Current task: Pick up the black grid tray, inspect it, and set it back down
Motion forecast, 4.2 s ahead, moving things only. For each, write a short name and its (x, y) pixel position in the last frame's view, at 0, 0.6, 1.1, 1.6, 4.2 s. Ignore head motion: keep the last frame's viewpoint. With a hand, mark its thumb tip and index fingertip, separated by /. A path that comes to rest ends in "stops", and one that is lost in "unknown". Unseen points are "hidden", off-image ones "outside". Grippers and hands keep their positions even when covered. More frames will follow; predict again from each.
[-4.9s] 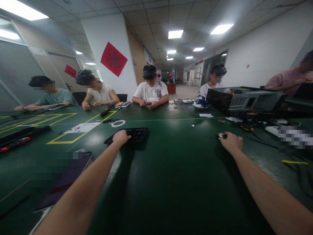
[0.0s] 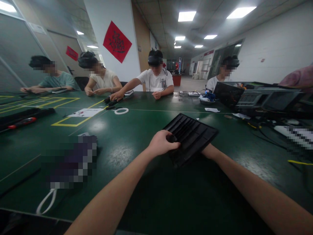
black plastic grid tray: (189, 138) (134, 129) (134, 129) (136, 131) (190, 142)
left hand: (179, 143)/(173, 139) (139, 130)/(128, 130) (136, 130)/(128, 132) (138, 132)/(130, 132) (177, 142)/(172, 145)
right hand: (188, 145)/(185, 136) (225, 132)/(232, 131) (226, 134)/(236, 129) (223, 132)/(229, 128) unknown

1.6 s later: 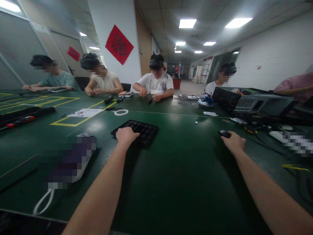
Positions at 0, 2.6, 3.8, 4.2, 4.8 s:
black plastic grid tray: (136, 133) (189, 145) (188, 145) (189, 145) (185, 141)
left hand: (138, 134)/(130, 134) (176, 144)/(172, 147) (173, 148)/(174, 146) (171, 138)/(170, 140) (173, 142)/(169, 138)

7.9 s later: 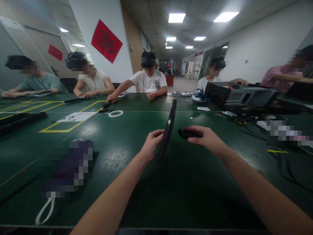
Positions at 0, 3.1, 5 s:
black plastic grid tray: (167, 131) (186, 147) (185, 146)
left hand: (168, 135)/(169, 134) (168, 143)/(168, 147) (172, 146)/(169, 142)
right hand: (187, 140)/(184, 130) (185, 146)/(180, 140) (183, 145)/(177, 136)

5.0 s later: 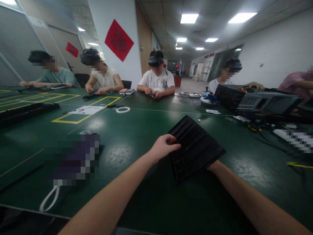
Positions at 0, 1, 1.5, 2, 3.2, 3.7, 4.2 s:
black plastic grid tray: (194, 149) (134, 129) (134, 130) (138, 130) (193, 148) (194, 147) (195, 146)
small black device with white label: hidden (238, 139) (236, 142) (219, 134) hidden hidden hidden
left hand: (180, 147)/(176, 143) (139, 130)/(131, 132) (137, 131)/(130, 132) (140, 131)/(133, 132) (183, 147)/(177, 142) (151, 135)/(150, 129) (173, 141)/(177, 138)
right hand: (191, 147)/(186, 137) (233, 140)/(241, 137) (236, 144)/(237, 140) (217, 138)/(218, 130) (188, 140)/(184, 137) unknown

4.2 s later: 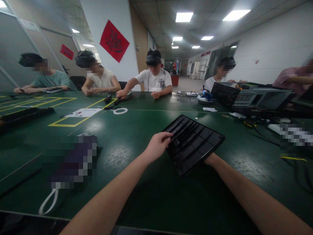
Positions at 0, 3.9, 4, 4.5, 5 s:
black plastic grid tray: (191, 144) (187, 146) (187, 146) (139, 115) (123, 121)
small black device with white label: hidden hidden hidden (229, 128) (235, 135)
left hand: (170, 140)/(174, 137) (178, 149)/(173, 145) (178, 148)/(173, 145) (140, 119)/(134, 123) (128, 122)/(120, 123)

